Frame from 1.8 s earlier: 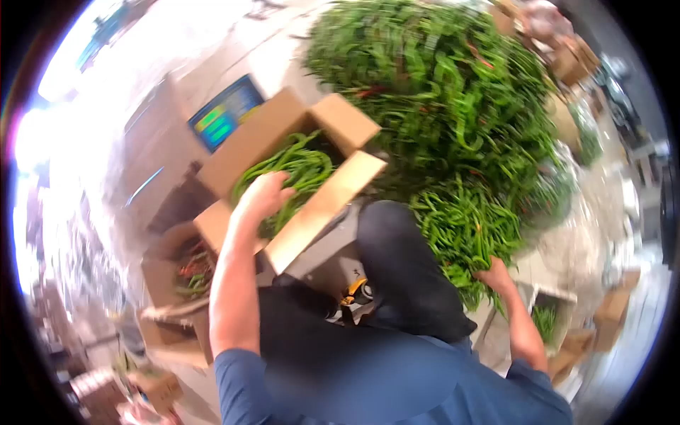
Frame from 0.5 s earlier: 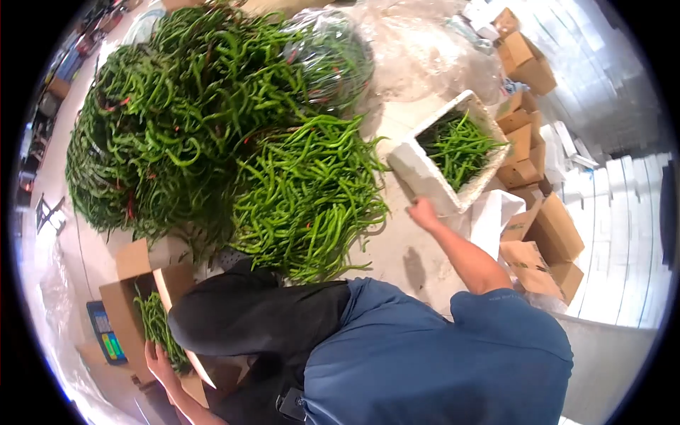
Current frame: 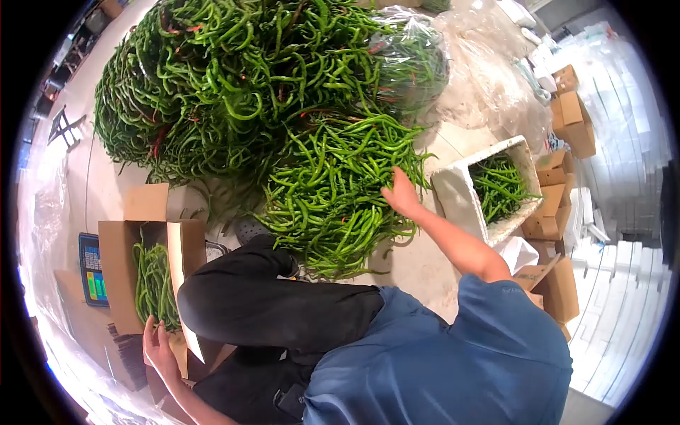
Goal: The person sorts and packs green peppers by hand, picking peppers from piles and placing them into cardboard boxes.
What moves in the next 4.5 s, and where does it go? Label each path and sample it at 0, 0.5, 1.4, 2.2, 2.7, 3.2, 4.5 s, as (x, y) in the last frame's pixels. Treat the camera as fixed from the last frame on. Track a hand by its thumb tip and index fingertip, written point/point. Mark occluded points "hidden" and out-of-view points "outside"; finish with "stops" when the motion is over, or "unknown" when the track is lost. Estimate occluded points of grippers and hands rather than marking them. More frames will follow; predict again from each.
bunch of long green peppers: hidden (378, 138) (373, 129) (398, 100) (297, 104) (194, 187) (64, 308)
left hand: (159, 329)/(150, 316) (160, 328)/(150, 318) (164, 312)/(158, 303) (162, 304)/(157, 292) (150, 305)/(144, 292) (159, 306)/(155, 293) (119, 357)/(115, 336)
right hand: (384, 188)/(395, 167) (386, 151)/(374, 116) (374, 151)/(370, 129) (395, 113)/(391, 99) (300, 121)/(278, 96) (202, 205)/(187, 170) unknown

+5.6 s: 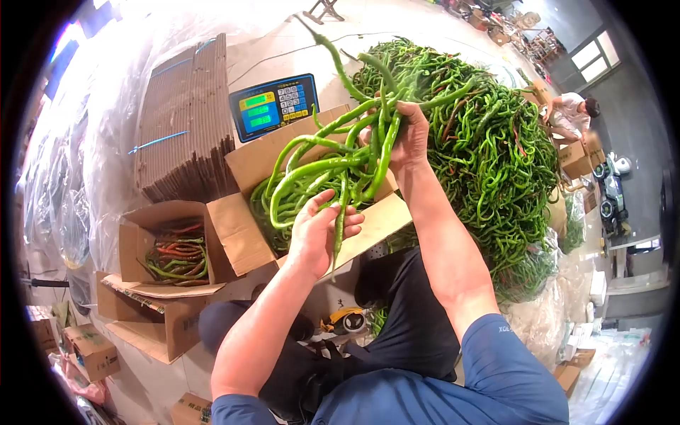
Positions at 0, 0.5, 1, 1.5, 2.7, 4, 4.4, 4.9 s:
bunch of long green peppers: (367, 133) (386, 135) (383, 139) (371, 141) (380, 148) (410, 143) (409, 137) (400, 140)
curved green pepper: hidden hidden hidden (339, 143) (330, 155) (237, 139) (251, 132) (242, 143)
long green pepper: hidden hidden (334, 81) (315, 89) (323, 99) (354, 82) (353, 90) (337, 112)
left hand: (335, 204)/(333, 193) (302, 203)/(292, 191) (303, 177)/(299, 160) (311, 181)/(315, 165) (319, 172)/(327, 171) (245, 159)/(263, 138) (251, 166)/(253, 152) (262, 164)/(272, 164)
right hand: (400, 100)/(378, 95) (422, 99)/(398, 91) (405, 107)/(381, 102) (388, 108)/(363, 106) (401, 112)/(374, 107) (440, 113)/(407, 98) (438, 119)/(403, 104) (416, 128)/(380, 117)

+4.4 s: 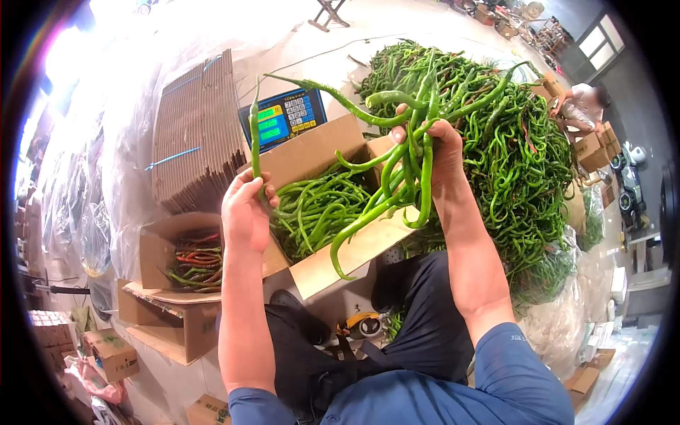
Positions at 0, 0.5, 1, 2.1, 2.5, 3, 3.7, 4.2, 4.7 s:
bunch of long green peppers: (409, 143) (401, 147) (363, 169) (373, 158) (363, 135) (319, 206) (315, 211) (324, 201) (324, 201)
curved green pepper: (255, 149) (244, 161) (316, 153) (228, 177) (224, 177) (176, 229) (201, 221) (210, 212) (279, 204)
long green pepper: (345, 103) (331, 126) (331, 160) (208, 168) (206, 175) (159, 210) (184, 196) (200, 191) (287, 199)
left hand: (256, 181)/(258, 167) (262, 180)/(273, 179) (320, 172)/(324, 166) (221, 170)/(235, 177) (219, 171)/(233, 177) (153, 209)/(165, 209) (178, 191)/(190, 190) (208, 187)/(205, 179) (283, 214)/(280, 214)
right hand: (431, 124)/(396, 112) (409, 135)/(375, 127) (350, 173)/(342, 163) (358, 144)/(347, 144) (341, 142)/(345, 134) (307, 206)/(305, 197) (333, 209)/(324, 188) (384, 192)/(376, 184) (387, 182)/(379, 181)

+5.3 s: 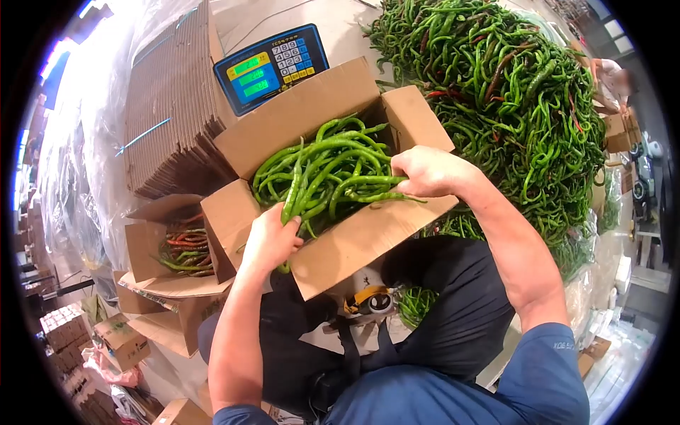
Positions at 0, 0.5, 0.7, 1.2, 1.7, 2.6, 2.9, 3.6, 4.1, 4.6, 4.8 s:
curved green pepper: (291, 202) (219, 177) (219, 178) (286, 214) (297, 206) (286, 197) (294, 200) (325, 207) (329, 210) (193, 185) (181, 189)
long green pepper: (297, 200) (219, 161) (216, 166) (292, 205) (304, 194) (291, 185) (302, 188) (337, 206) (340, 219) (188, 172) (176, 176)
pale green pepper: hidden hidden hidden hidden hidden hidden hidden hidden hidden (301, 164) (287, 154)
left hand: (298, 219)/(296, 210) (236, 169)/(241, 166) (239, 175)/(243, 171) (282, 233)/(281, 218) (309, 220)/(314, 209) (288, 218)/(290, 205) (289, 218)/(289, 205) (310, 226)/(309, 211) (317, 230)/(316, 215) (211, 188)/(219, 177) (197, 185)/(205, 174)
right hand: (404, 188)/(405, 179) (402, 181)/(399, 178) (400, 183)/(393, 174) (395, 169)/(387, 159) (402, 181)/(385, 174) (383, 142)/(382, 126) (373, 145)/(377, 131) (392, 139)/(384, 135) (358, 152)/(360, 139) (323, 165)/(320, 158) (324, 149)/(314, 142)

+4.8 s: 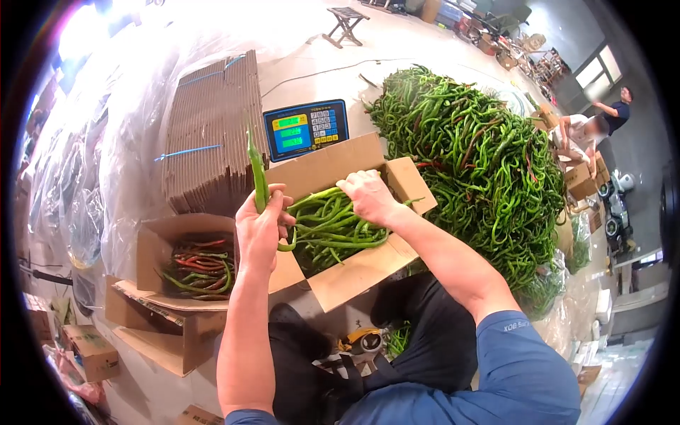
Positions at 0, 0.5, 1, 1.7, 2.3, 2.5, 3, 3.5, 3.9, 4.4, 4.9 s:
curved green pepper: (261, 193) (296, 203) (251, 192) (333, 202) (507, 276) (542, 327) hidden hidden hidden hidden hidden
long green pepper: (259, 183) (299, 194) (248, 182) (332, 191) (513, 268) (544, 324) hidden hidden hidden hidden hidden
pale green pepper: (324, 194) (369, 149) (348, 179) hidden hidden hidden hidden hidden hidden hidden hidden
left hand: (278, 193)/(283, 188) (307, 217)/(306, 217) (270, 190)/(274, 199) (352, 222)/(353, 221) (502, 306)/(498, 289) (528, 347)/(523, 335) (513, 385)/(516, 380) (348, 233)/(341, 213) (339, 250)/(334, 226) (330, 267)/(317, 245) (335, 256)/(331, 237)
right hand: (352, 194)/(345, 189) (349, 202)/(337, 192) (383, 178)/(365, 171) (338, 218)/(326, 223) (507, 278)/(492, 278) (538, 334)/(530, 333) (529, 409)/(521, 407) (412, 374)/(415, 369) (474, 378)/(482, 376) (483, 403)/(488, 401) (485, 406)/(484, 406)

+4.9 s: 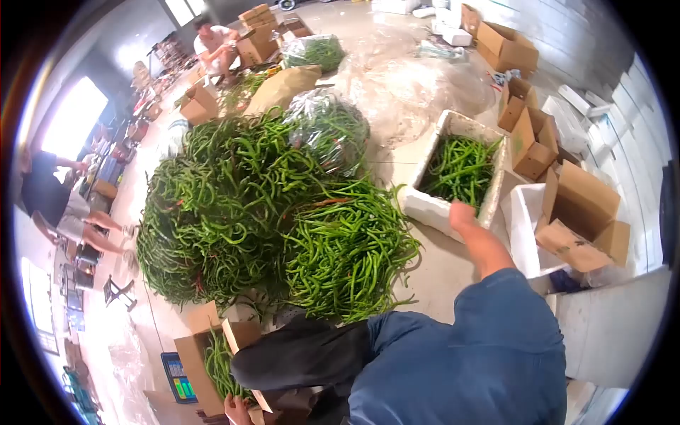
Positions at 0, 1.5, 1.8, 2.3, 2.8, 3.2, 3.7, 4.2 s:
left hand: (236, 397)/(229, 393) (243, 400)/(233, 391) (245, 400)/(234, 391) (245, 400)/(235, 392) (247, 400)/(235, 392) (244, 399)/(233, 391) (245, 399)/(235, 390) (250, 395)/(240, 386)
right hand: (456, 208)/(456, 207) (389, 300)/(390, 297) (384, 303)/(386, 299) (383, 302)/(385, 299) (379, 305)/(380, 300) (314, 251)/(305, 246) (303, 287)/(298, 278) (331, 287)/(319, 273)

